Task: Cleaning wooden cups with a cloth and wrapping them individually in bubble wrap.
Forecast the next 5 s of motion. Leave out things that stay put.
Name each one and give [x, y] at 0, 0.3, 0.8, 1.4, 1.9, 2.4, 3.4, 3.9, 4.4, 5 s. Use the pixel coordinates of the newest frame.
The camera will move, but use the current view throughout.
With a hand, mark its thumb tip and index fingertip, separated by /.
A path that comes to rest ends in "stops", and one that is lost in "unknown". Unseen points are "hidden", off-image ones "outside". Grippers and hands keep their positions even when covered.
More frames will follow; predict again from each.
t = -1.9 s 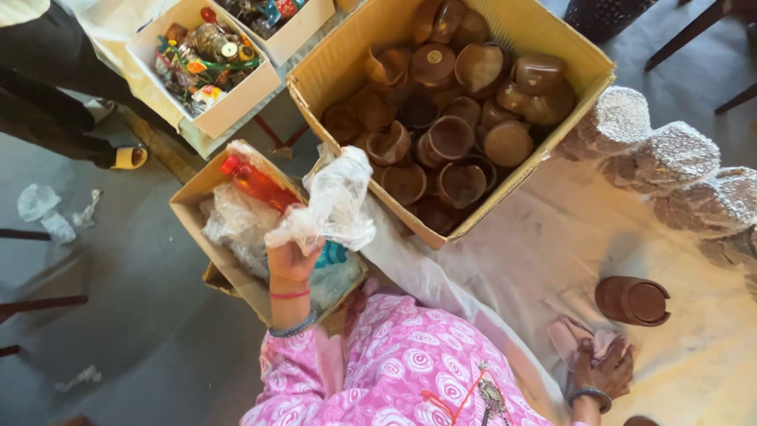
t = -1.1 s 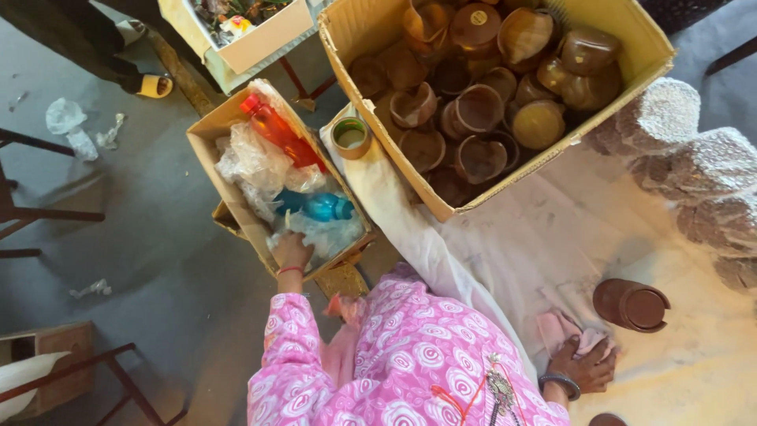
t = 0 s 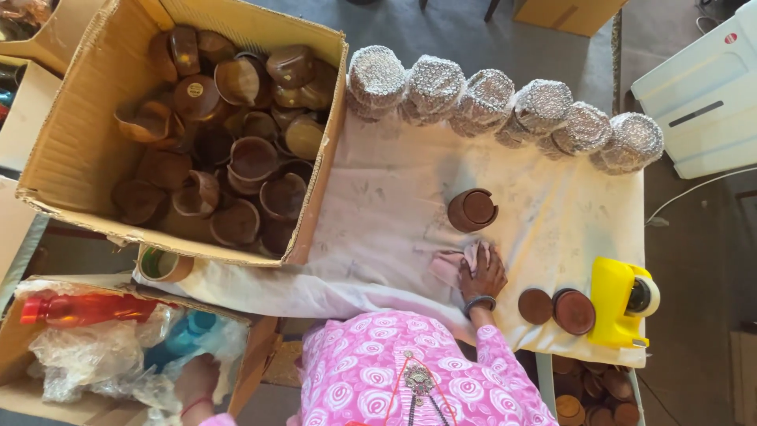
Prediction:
clear bubble wrap sheet: hidden [214, 343] [200, 348] [204, 334] [221, 319] [331, 274] [403, 231] [397, 225] [400, 216] [361, 210]
whitish bubble wrap scrap: hidden hidden hidden hidden hidden hidden [458, 283] [469, 250] [432, 247] [345, 276]
crumpled clear plastic wrap: [160, 396] outside [114, 422] [119, 391] stops
left hand: [218, 362]/[214, 360] [182, 362]/[180, 361] [169, 361]/[168, 353] [172, 352]/[166, 338] [230, 339]/[162, 333] [231, 328]/[199, 312] [395, 259]/[397, 229] [391, 266]/[396, 231] [395, 234]/[396, 232] [318, 263]/[320, 267]
right hand: [462, 261]/[481, 243] [461, 260]/[480, 241] [407, 274]/[401, 264] [227, 303]/[227, 299] [239, 284]/[250, 287] [365, 274]/[360, 244] [459, 285]/[462, 274] [486, 249]/[483, 228] [460, 250]/[457, 220] [395, 247]/[392, 212]

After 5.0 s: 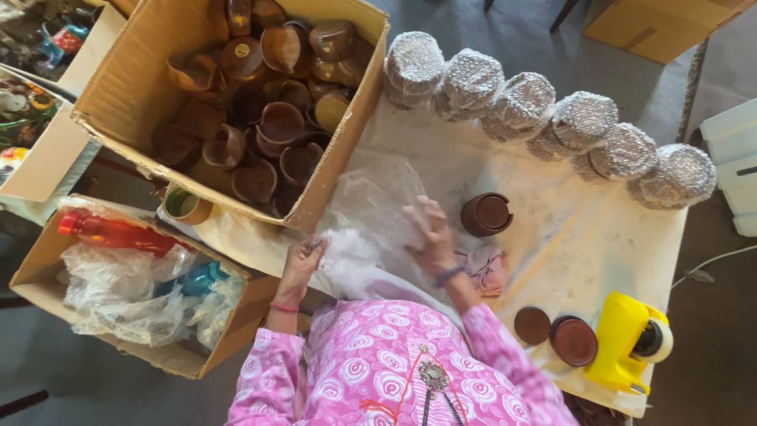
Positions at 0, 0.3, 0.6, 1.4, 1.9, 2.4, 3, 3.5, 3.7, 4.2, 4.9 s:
clear bubble wrap sheet: [378, 201] [382, 204] [384, 206] [439, 230] [441, 257] [440, 271] [449, 258] [462, 260] [469, 260] [474, 262] [461, 253]
whitish bubble wrap scrap: [347, 260] [282, 281] [206, 289] [206, 313] stops
left hand: [326, 244]/[328, 248] [246, 284]/[249, 278] [203, 306]/[206, 304] [344, 264]/[344, 233] [409, 228]/[418, 225] [431, 253]/[438, 255] [403, 252]/[408, 236] [441, 237]/[435, 216] [441, 230]/[442, 232] [433, 214]/[434, 223] [441, 236]/[440, 229]
right hand: [404, 243]/[406, 208] [384, 248]/[375, 222] [390, 247]/[378, 226] [467, 251]/[457, 243] [503, 271]/[504, 256] [499, 271]/[501, 247] [497, 257]/[494, 253] [518, 264]/[512, 257] [523, 266]/[517, 259] [533, 272]/[541, 268] [494, 237]/[489, 237]

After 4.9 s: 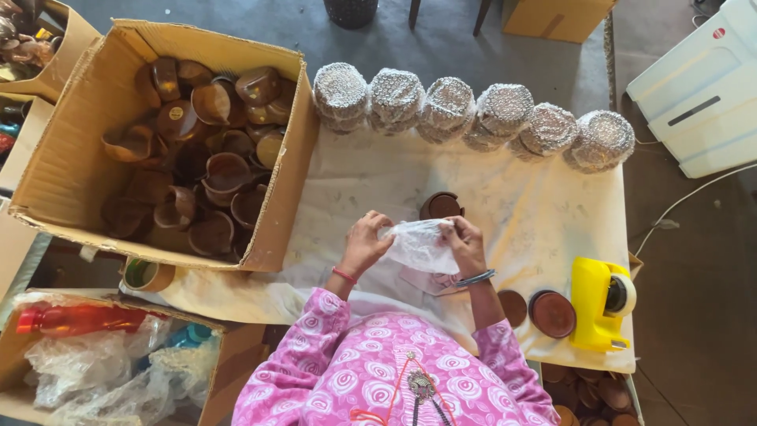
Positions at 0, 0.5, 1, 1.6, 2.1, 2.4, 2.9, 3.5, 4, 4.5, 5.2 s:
clear bubble wrap sheet: [420, 246] [428, 251] [427, 249] [425, 255] [422, 239] [424, 237] [417, 245] [426, 238] [411, 247] [404, 254] [426, 249]
left hand: [394, 234]/[392, 228] [404, 222]/[412, 217] [419, 243]/[414, 211] [411, 254]/[412, 216] [405, 265]/[411, 233] [427, 245]/[428, 235] [415, 233]/[427, 231] [393, 219]/[404, 221] [391, 219]/[398, 222] [410, 233]/[410, 236] [390, 251]/[378, 249]
right hand: [443, 223]/[439, 224] [466, 220]/[460, 219] [447, 244]/[453, 221] [447, 228]/[449, 225] [459, 217]/[458, 217] [442, 224]/[438, 212] [450, 230]/[423, 216] [476, 222]/[469, 219] [462, 234]/[468, 210] [432, 234]/[429, 230] [487, 205]/[482, 208]

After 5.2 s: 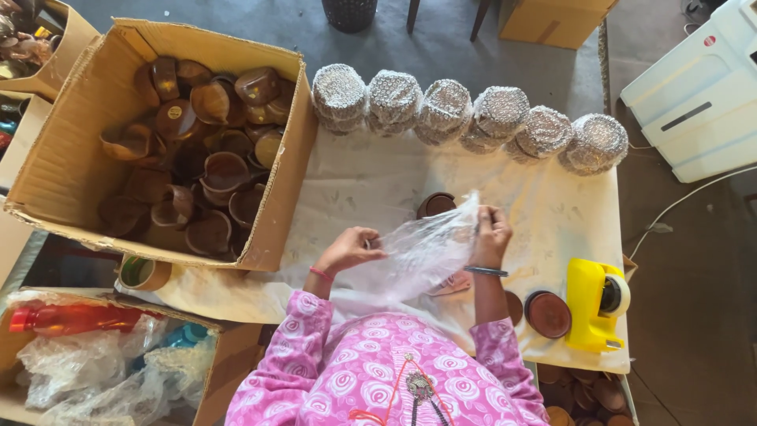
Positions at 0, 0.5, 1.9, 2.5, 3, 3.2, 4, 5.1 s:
clear bubble wrap sheet: [423, 251] [437, 245] [438, 211] [436, 218] [438, 220] [437, 217] [428, 218] [410, 220]
left hand: [388, 253]/[376, 250] [380, 237]/[384, 220] [378, 181]/[381, 180] [390, 218]/[381, 205] [389, 221]/[390, 204] [390, 216]/[385, 198] [387, 230]/[375, 207] [373, 227]/[363, 205]
right hand: [484, 207]/[479, 210] [509, 219]/[506, 217] [501, 209]/[497, 201] [496, 214]/[474, 203] [480, 227]/[473, 217] [483, 223]/[477, 224] [470, 222]/[489, 210] [422, 242]/[434, 192]

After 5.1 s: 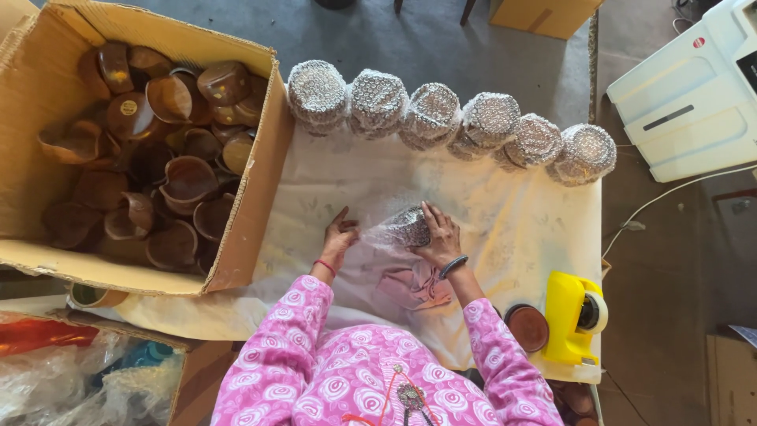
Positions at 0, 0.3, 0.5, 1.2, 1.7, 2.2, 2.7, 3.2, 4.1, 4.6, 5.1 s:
clear bubble wrap sheet: [397, 227] [396, 225] [402, 226] [415, 224] [420, 225] [417, 226] [414, 227] [417, 227] [421, 218] [416, 223] [408, 230]
left hand: [358, 231]/[348, 207] [351, 226]/[347, 204] [351, 227]/[349, 207] [397, 227]/[384, 188] [418, 252]/[420, 196] [400, 253]/[404, 202] [397, 258]/[396, 204] [389, 237]/[375, 198] [425, 241]/[414, 189] [404, 248]/[401, 201] [382, 262]/[378, 212]
right hand: [409, 251]/[424, 201] [412, 254]/[428, 202] [417, 259]/[435, 206] [442, 260]/[459, 213] [420, 251]/[432, 197] [423, 252]/[436, 202] [420, 254]/[434, 207] [451, 246]/[476, 221] [435, 207]/[432, 195] [441, 211]/[431, 213] [438, 225]/[439, 212]

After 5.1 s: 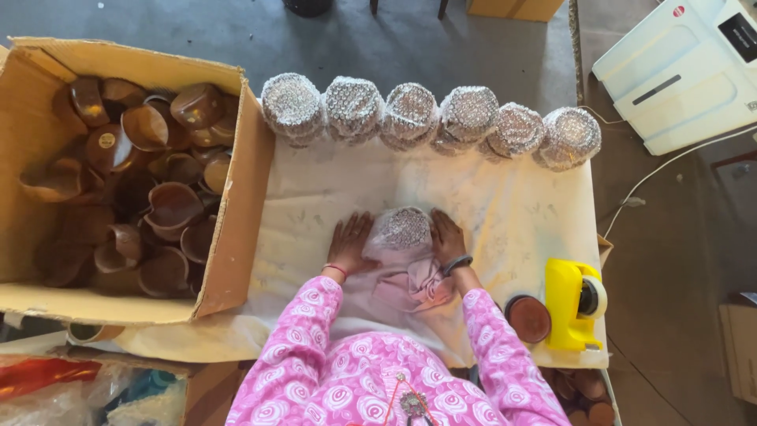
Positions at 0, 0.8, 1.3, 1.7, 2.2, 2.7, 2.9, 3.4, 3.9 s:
brown wooden cup: [405, 228] [405, 228] [413, 226] [417, 223] [418, 230] [415, 230] [414, 231] [410, 250] [405, 266]
pink cloth: [413, 286] [357, 296] [368, 304] stops
clear bubble wrap sheet: [402, 232] [409, 233] [413, 226] [417, 223] [418, 230] [415, 230] [414, 231] [411, 249] [409, 255]
left hand: [379, 266]/[371, 216] [370, 255]/[355, 225] [409, 251]/[414, 200] [417, 252]/[410, 192] [407, 253]/[410, 211] [401, 252]/[398, 210] [402, 254]/[397, 212] [395, 269]/[396, 233] [404, 251]/[381, 255]
right hand: [432, 225]/[432, 211] [367, 322]/[366, 288] [407, 246]/[417, 197] [417, 249]/[423, 189] [419, 254]/[435, 197] [413, 256]/[424, 211] [411, 256]/[424, 218] [407, 275]/[423, 240] [420, 258]/[418, 270]

